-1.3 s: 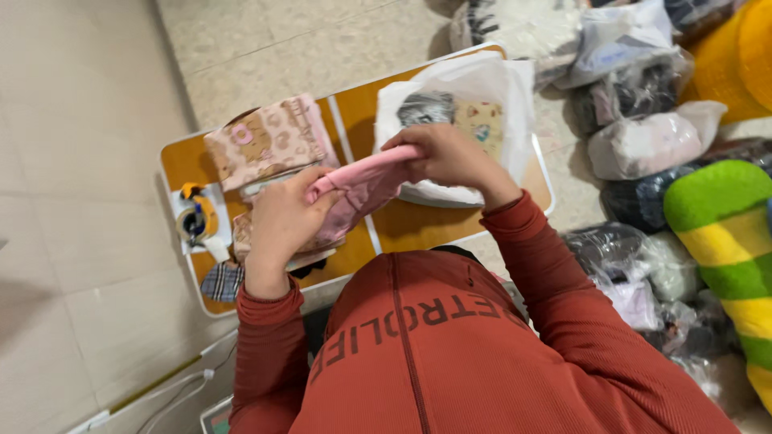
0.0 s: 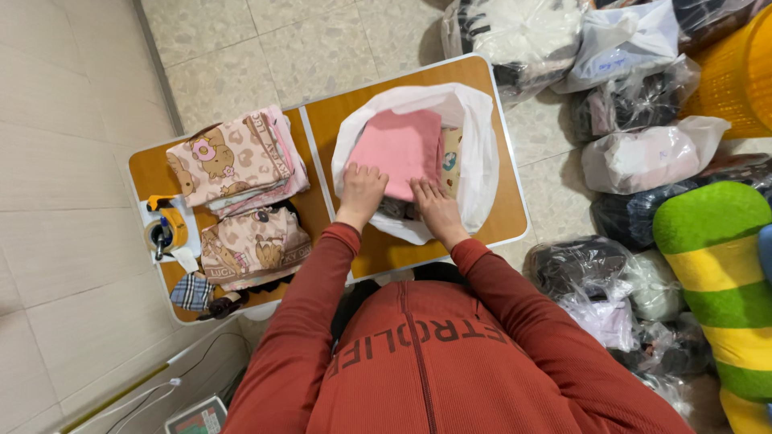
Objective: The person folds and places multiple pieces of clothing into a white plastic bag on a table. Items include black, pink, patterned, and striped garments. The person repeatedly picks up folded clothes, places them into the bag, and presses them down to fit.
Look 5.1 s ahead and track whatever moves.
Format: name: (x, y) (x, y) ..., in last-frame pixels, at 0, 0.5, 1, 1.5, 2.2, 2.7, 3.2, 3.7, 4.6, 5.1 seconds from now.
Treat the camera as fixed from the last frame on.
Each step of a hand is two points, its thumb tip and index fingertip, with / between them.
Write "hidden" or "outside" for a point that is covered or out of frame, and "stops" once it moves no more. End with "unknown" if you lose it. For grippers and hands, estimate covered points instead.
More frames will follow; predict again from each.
folded pink garment: (398, 151) (394, 175) (395, 173) (392, 184) (392, 182) (417, 167) (410, 159) (390, 183) (404, 180) (408, 170)
white plastic bag: (417, 160) (417, 160) (420, 169) (410, 164) (425, 164) (446, 163) (433, 161) stops
beige cartoon-print garment: (450, 163) (450, 163) (450, 163) (450, 163) (450, 163) (450, 163) (486, 143) (486, 141) (477, 131) (448, 155)
left hand: (379, 183)/(379, 182) (382, 207)/(382, 202) (351, 179)/(333, 172) (328, 188)/(322, 189) (347, 184)/(328, 143) (422, 115)/(423, 116) (443, 164)/(452, 151) (424, 176)/(423, 166) (424, 203)/(424, 189) (426, 208)/(425, 202)
right hand: (426, 207)/(415, 179) (423, 217)/(407, 196) (396, 218)/(391, 188) (374, 211)/(360, 188) (392, 195)/(405, 171) (409, 194)/(430, 171) (439, 170)/(448, 145) (441, 168)/(447, 143) (444, 202)/(449, 166) (465, 226)/(469, 227)

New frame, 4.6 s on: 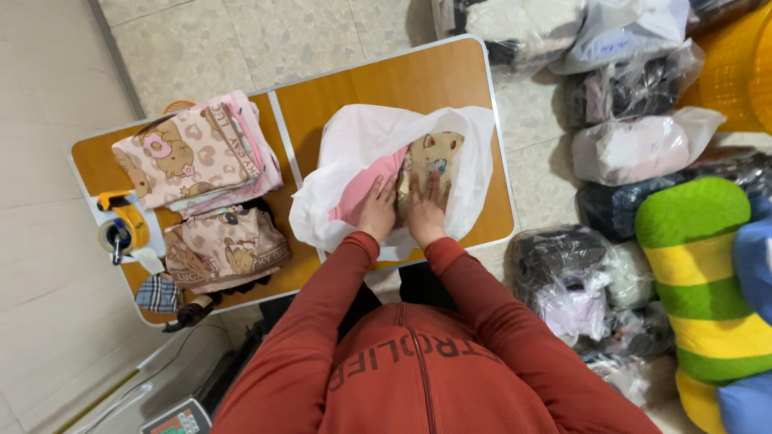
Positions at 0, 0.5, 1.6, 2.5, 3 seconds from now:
folded pink garment: (368, 190) (372, 182) (357, 192) (368, 165) (337, 174)
white plastic bag: (396, 178) (395, 182) (375, 201) (380, 183) (351, 204)
beige cartoon-print garment: (431, 172) (394, 208) stops
left hand: (389, 216)/(390, 200) (391, 223)/(390, 215) (399, 215)/(400, 205) (356, 156)/(323, 114) (353, 210)/(339, 180)
right hand: (411, 214)/(416, 176) (431, 240)/(436, 240) (500, 224)/(519, 179) (467, 102)/(462, 97) (435, 113)/(434, 73)

